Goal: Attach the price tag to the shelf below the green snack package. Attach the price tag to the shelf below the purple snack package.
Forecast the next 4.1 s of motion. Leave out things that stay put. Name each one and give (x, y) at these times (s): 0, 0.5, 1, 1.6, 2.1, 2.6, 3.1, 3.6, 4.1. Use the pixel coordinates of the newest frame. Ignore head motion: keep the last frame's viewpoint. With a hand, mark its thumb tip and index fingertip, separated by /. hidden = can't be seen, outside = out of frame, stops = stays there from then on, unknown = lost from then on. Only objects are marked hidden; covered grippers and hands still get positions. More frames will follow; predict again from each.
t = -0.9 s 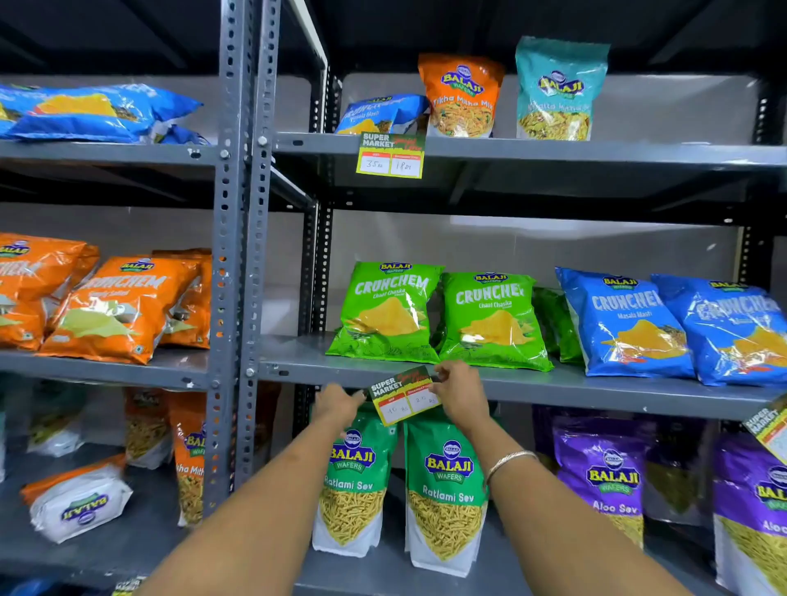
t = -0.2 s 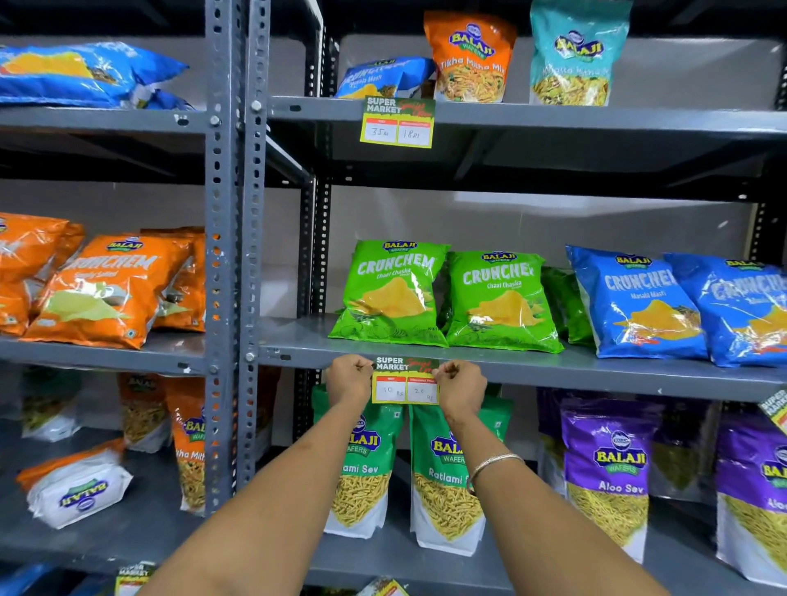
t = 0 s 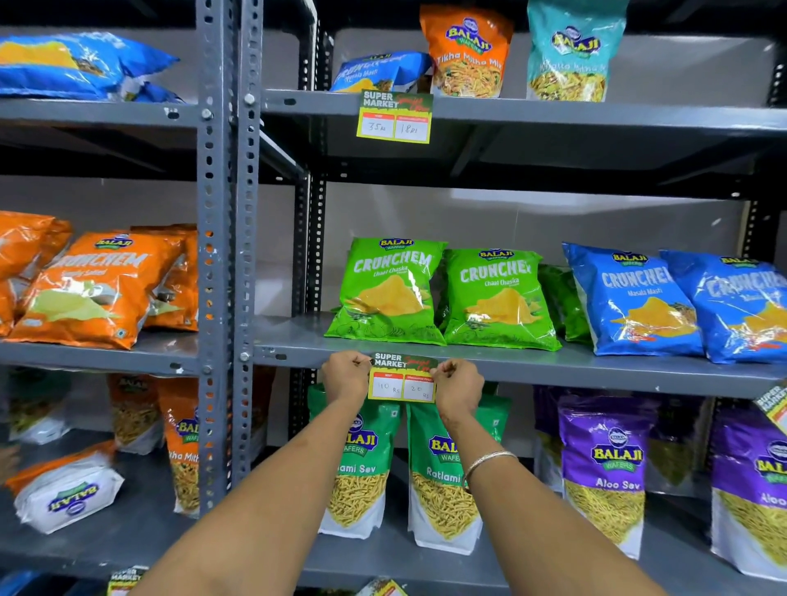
yellow and green price tag: (775, 406) (775, 406) (775, 406) (775, 406) outside outside outside outside outside
left hand: (364, 363)/(371, 365) (367, 369)/(378, 373) (397, 361)/(371, 366) (503, 344)/(485, 344) (735, 411)/(730, 432) (765, 402)/(785, 411) (752, 395)/(769, 409) (762, 384)/(749, 391) (779, 415)/(758, 433)
right hand: (441, 371)/(433, 376) (400, 359)/(441, 363) (425, 360)/(441, 371) (627, 351)/(634, 362) outside outside outside outside outside

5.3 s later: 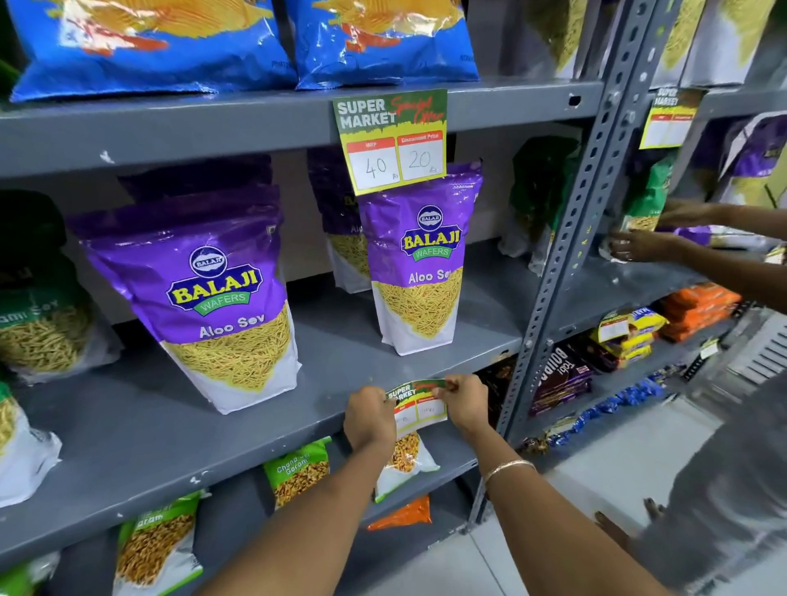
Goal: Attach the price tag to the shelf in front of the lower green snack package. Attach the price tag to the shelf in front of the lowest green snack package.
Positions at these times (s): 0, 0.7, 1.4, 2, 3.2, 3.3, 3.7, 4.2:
yellow and green price tag: (417, 406) (418, 401) (387, 401) (412, 408) (412, 408) (412, 408) (412, 408) hidden
left hand: (392, 398)/(385, 415) (390, 402)/(379, 410) (363, 410)/(342, 406) outside outside outside outside outside
right hand: (436, 391)/(434, 400) (436, 389)/(446, 393) (387, 387)/(412, 386) (109, 442)/(140, 419) outside outside outside outside

